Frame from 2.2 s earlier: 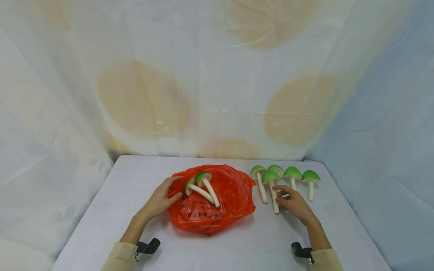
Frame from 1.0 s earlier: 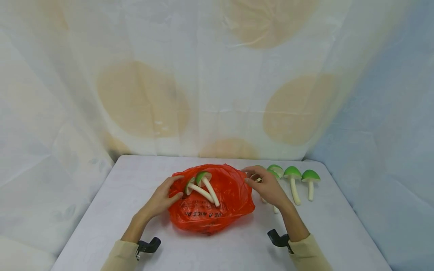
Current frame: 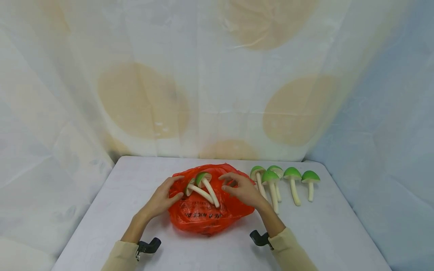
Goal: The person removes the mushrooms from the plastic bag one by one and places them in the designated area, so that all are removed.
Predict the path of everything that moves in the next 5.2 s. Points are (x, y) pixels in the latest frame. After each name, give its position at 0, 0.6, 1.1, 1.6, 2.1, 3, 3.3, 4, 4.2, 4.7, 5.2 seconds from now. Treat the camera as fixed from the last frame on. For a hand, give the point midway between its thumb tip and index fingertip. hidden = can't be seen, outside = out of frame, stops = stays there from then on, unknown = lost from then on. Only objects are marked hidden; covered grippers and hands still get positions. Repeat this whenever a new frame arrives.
green-capped mushroom with white stem: (207, 185) (207, 185) (207, 185) (207, 185) (207, 185) (208, 186) (208, 185) (209, 184) (209, 183) (211, 182) (216, 176)
right hand: (221, 184) (220, 185) (218, 187) (216, 189) (213, 193) (212, 194) (213, 193) (214, 192) (215, 191) (217, 191) (223, 187)

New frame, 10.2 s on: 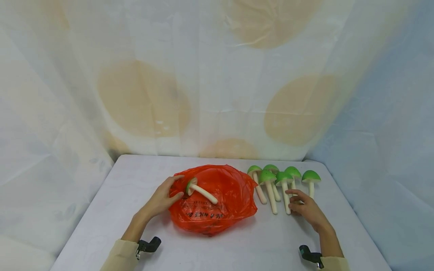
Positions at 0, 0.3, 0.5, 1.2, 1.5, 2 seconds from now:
right hand: (288, 197) (288, 197) (289, 197) (278, 183) (263, 179) (230, 180)

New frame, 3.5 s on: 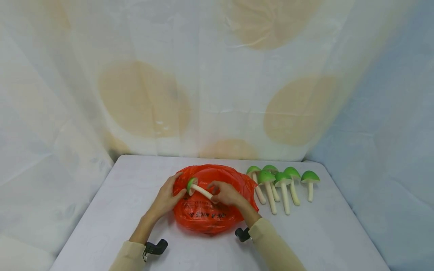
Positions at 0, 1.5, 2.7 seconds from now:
green-capped mushroom with white stem: (198, 188) (201, 185) (208, 176)
right hand: (210, 194) (213, 193) (220, 188)

